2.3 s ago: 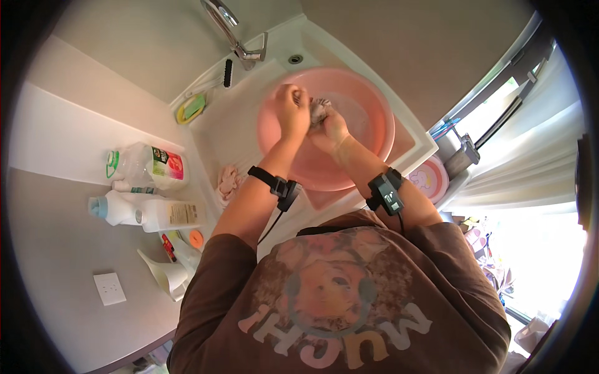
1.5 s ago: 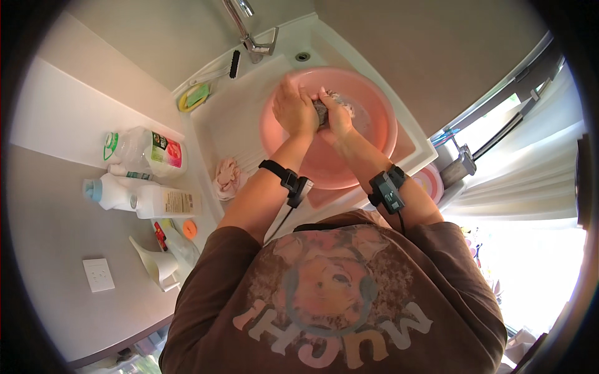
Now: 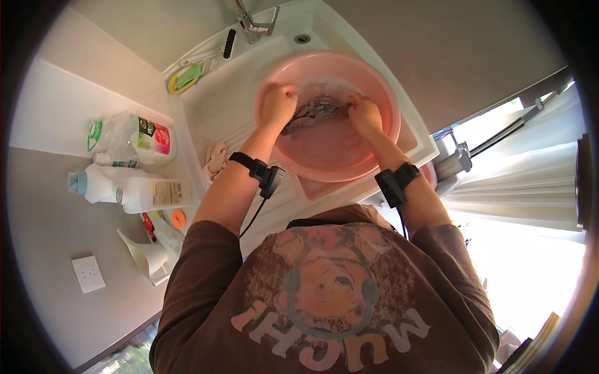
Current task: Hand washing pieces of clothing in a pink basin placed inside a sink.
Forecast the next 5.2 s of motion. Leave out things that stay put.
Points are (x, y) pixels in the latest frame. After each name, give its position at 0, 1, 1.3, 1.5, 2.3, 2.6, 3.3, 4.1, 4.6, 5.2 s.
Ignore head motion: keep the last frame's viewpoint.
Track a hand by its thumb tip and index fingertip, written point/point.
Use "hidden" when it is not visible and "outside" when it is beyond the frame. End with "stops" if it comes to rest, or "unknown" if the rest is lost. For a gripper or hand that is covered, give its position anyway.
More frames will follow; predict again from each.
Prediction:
grey and pinkish-beige garment: (318, 108) (335, 114) (330, 101) (351, 110) (333, 113) (329, 106) (352, 97) (334, 121) (325, 107) (337, 135)
left hand: (296, 97)/(292, 90) (336, 108)/(329, 103) (327, 83)/(332, 89) (359, 110)/(348, 109) (326, 86)/(324, 94) (322, 75)/(325, 84) (361, 109)/(347, 110) (337, 86)/(325, 97) (300, 63)/(305, 78) (355, 91)/(343, 103)
right hand: (351, 108)/(350, 95) (338, 115)/(343, 115) (347, 96)/(339, 96) (341, 90)/(326, 90) (337, 84)/(334, 94) (340, 81)/(333, 85) (353, 84)/(341, 89) (338, 87)/(325, 89) (336, 102)/(332, 102) (349, 90)/(333, 88)

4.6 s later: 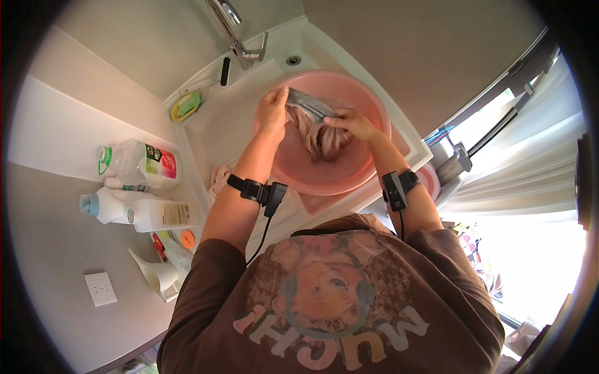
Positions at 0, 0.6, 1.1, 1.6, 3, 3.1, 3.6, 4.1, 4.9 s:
grey and pinkish-beige garment: (316, 124) (331, 150) (331, 140) (317, 122) (326, 124) (325, 123) (333, 116) (320, 125) (319, 120)
left hand: (289, 85)/(295, 99) (342, 106)/(333, 119) (326, 103)/(321, 115) (307, 136)/(307, 113) (354, 131)/(347, 133) (354, 132)/(346, 134) (341, 115)/(336, 121) (314, 99)/(306, 93) (302, 120)/(315, 103)
right hand: (326, 118)/(323, 118) (339, 105)/(324, 105) (336, 101)/(322, 111) (318, 140)/(322, 111) (342, 107)/(328, 111) (337, 108)/(324, 112) (334, 113)/(323, 115) (325, 120)/(326, 112) (326, 99)/(324, 99)

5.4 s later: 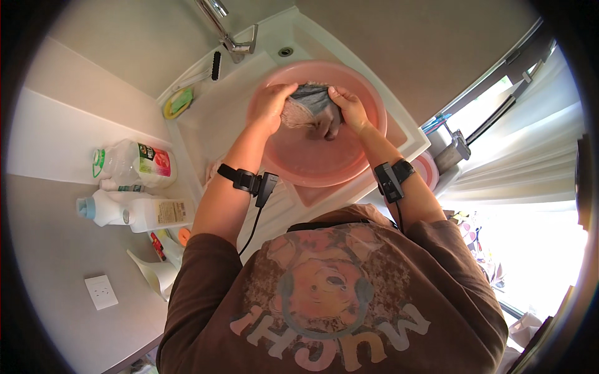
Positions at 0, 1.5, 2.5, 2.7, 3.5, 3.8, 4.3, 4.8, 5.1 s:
grey and pinkish-beige garment: (312, 108) (329, 127) (340, 136) (329, 118) (327, 117) (323, 124) (323, 123) (330, 133) (324, 111)
left hand: (286, 86)/(292, 87) (305, 98)/(296, 99) (350, 95)/(343, 97) (329, 83)/(327, 100) (315, 88)/(312, 97) (307, 101)/(302, 104) (314, 101)/(310, 102) (331, 89)/(329, 97) (320, 82)/(317, 86)
right hand: (333, 87)/(322, 93) (331, 103)/(336, 97) (342, 87)/(333, 90) (333, 89)/(321, 92) (330, 94)/(328, 97) (329, 104)/(334, 99) (323, 100)/(320, 100) (323, 86)/(313, 89) (330, 74)/(319, 84)

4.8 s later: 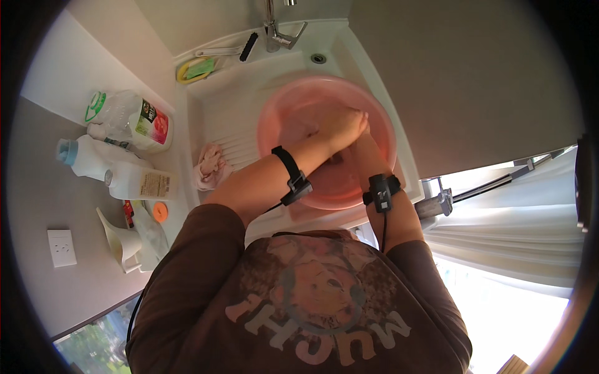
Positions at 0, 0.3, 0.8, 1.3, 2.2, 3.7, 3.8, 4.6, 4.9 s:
grey and pinkish-beige garment: (335, 154) (338, 133) (333, 118) (330, 135) (354, 133) (356, 139) (357, 140) (345, 150) (304, 126)
left hand: (353, 114)/(347, 120) (346, 105)/(340, 105) (334, 82)/(328, 88) (316, 153)/(321, 124) (357, 131)/(352, 135) (344, 138)/(354, 120) (345, 143)/(359, 124) (341, 167)/(334, 162) (300, 128)/(288, 130)
right hand: (345, 107)/(334, 106) (356, 99)/(341, 103) (343, 136)/(344, 125) (344, 146)/(346, 131) (352, 114)/(336, 118) (351, 111)/(347, 111) (350, 113)/(346, 112) (358, 112)/(359, 122) (359, 120)/(365, 115)

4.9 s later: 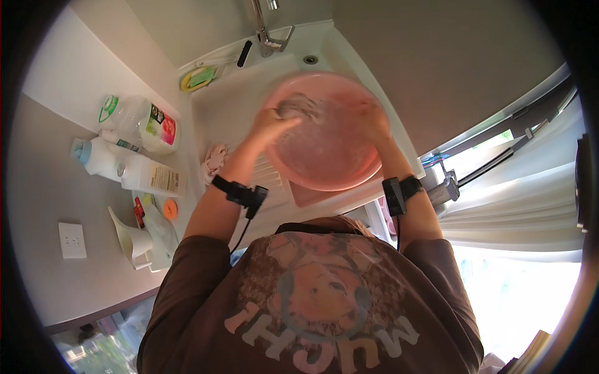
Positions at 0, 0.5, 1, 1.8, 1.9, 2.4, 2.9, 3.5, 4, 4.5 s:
grey and pinkish-beige garment: (299, 108) (236, 154) (229, 157) stops
pink plastic basin: (324, 132) (324, 129) (319, 120) (300, 103) (299, 102) (290, 96) (315, 122) (334, 113) (332, 114) (308, 98)
left hand: (299, 119)/(288, 123) (239, 153)/(231, 141) (264, 133)/(264, 135) (251, 125)/(251, 124) (250, 124)/(249, 123) (236, 121)/(236, 119) (263, 129)/(263, 118) (298, 148)/(300, 147) (322, 162)/(317, 167) (273, 126)/(274, 131)
right hand: (353, 108)/(359, 104) (382, 137)/(390, 132) (381, 110)/(388, 100) (347, 53)/(346, 57) (343, 49)/(342, 54) (323, 32)/(326, 47) (376, 117)/(379, 120) (381, 64)/(384, 60) (321, 35)/(335, 42) (367, 55)/(373, 62)

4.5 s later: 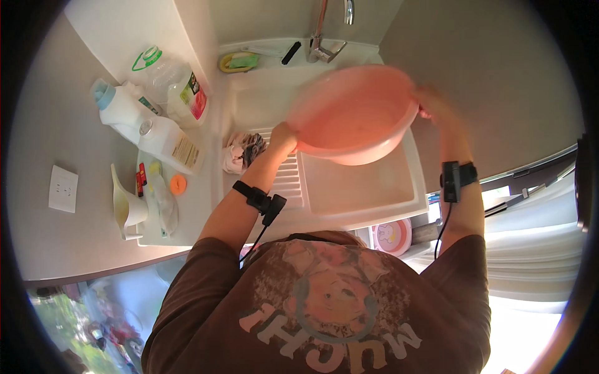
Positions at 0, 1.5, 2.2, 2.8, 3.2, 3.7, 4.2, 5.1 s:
pink plastic basin: (353, 115) (350, 106) (354, 101) (354, 101) (354, 101) (354, 101) (357, 114) (364, 132)
left hand: (301, 131)/(300, 135) (296, 133)/(285, 119) (321, 71)/(326, 75) (334, 70)/(339, 70) (303, 63)/(310, 65) (317, 86)/(316, 89) (297, 118)/(290, 115) (283, 98)/(284, 85)
right hand: (408, 90)/(412, 98) (352, 56)/(343, 47) (329, 67)/(321, 70) (335, 70)/(340, 74) (303, 67)/(298, 69) (329, 85)/(330, 90) (383, 137)/(391, 129) (372, 152)/(370, 154)

